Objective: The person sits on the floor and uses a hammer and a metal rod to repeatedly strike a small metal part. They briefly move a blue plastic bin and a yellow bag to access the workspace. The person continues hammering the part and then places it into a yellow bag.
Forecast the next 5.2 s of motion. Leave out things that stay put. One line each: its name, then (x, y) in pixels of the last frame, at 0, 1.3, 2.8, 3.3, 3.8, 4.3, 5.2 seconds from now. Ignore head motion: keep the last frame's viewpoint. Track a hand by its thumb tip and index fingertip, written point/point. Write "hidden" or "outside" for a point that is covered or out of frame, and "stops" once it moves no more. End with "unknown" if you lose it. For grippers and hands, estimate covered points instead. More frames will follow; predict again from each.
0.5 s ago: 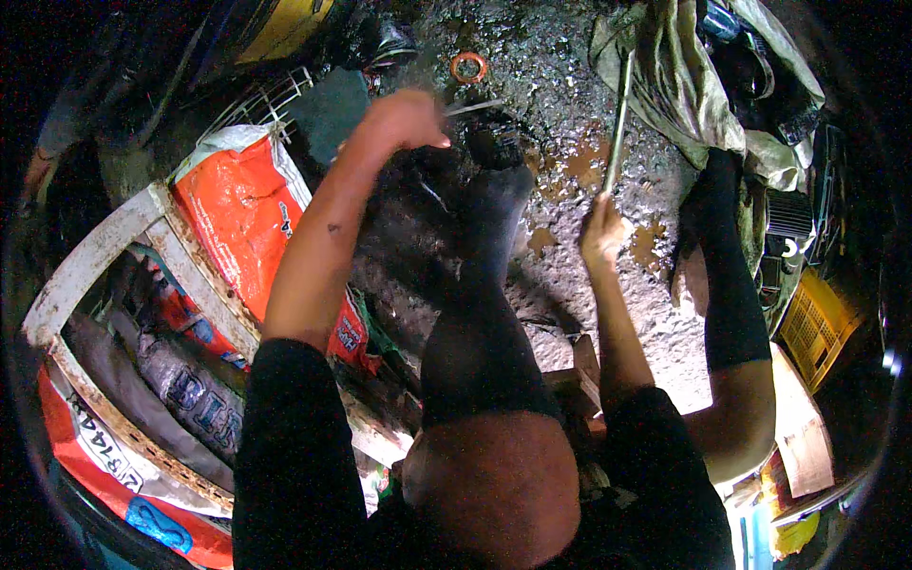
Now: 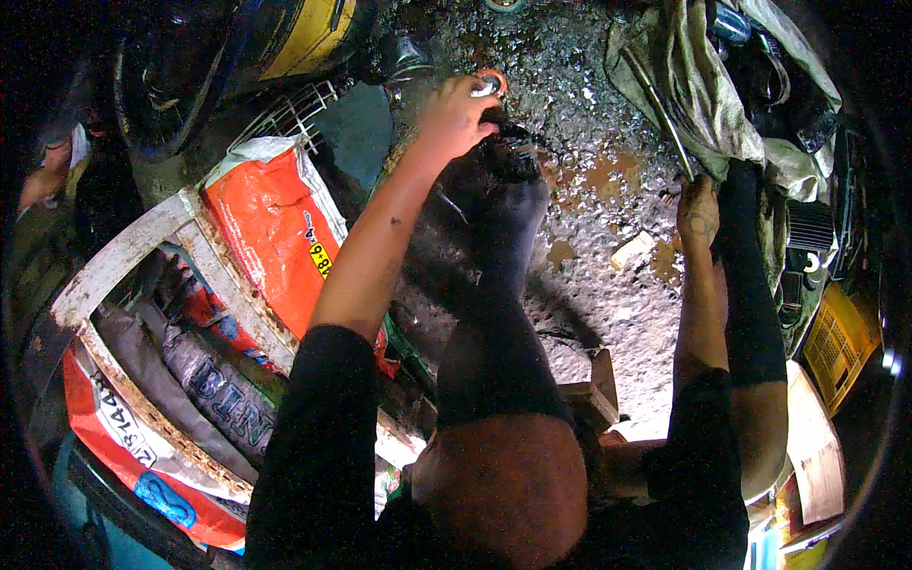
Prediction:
black oil filter canister: (510, 157) (696, 233) (698, 268) (756, 355) (748, 285) (801, 334) (762, 376)
round metal filter lid: hidden (737, 323) (677, 222) (701, 246) outside hidden hidden
left hand: (493, 128)/(495, 102) (764, 341)/(745, 321) (685, 224)/(657, 178) (717, 286)/(749, 245) outside (800, 487)/(840, 478) (739, 474)/(768, 503)
right hand: (681, 176)/(698, 180) (681, 368)/(749, 279) (677, 377)/(741, 287) (773, 407)/(765, 345) (756, 386)/(773, 245) (740, 433)/(840, 337) (707, 460)/(771, 375)

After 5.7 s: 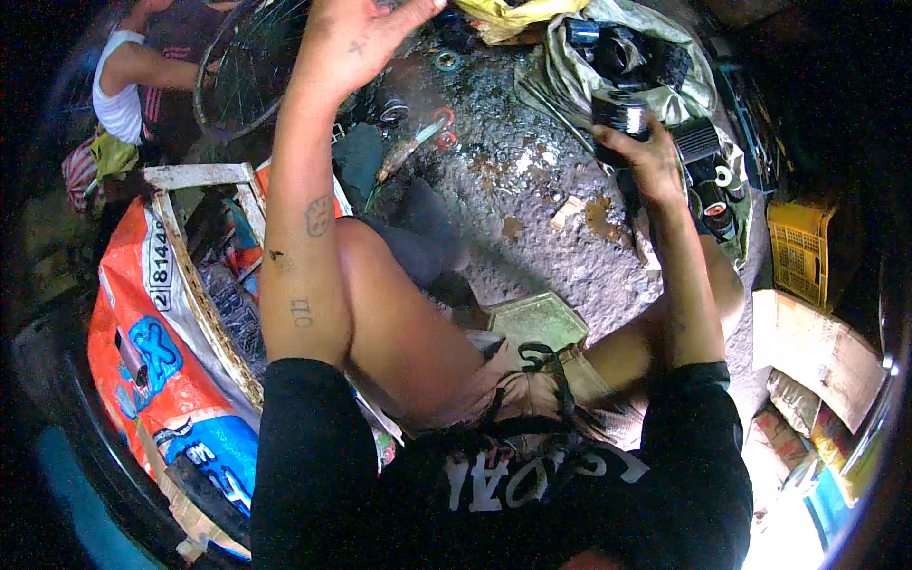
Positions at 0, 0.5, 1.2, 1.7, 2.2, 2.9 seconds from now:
black oil filter canister: (620, 123) outside (524, 66) (536, 73) outside (605, 198)
left hand: outside (329, 20)/(332, 9) (299, 60)/(296, 46) (326, 70)/(328, 51) (370, 34)/(358, 33) (330, 53)/(333, 49)
right hand: (598, 133)/(619, 115) outside (521, 124)/(559, 99) (532, 85)/(549, 63) outside (583, 214)/(608, 201)

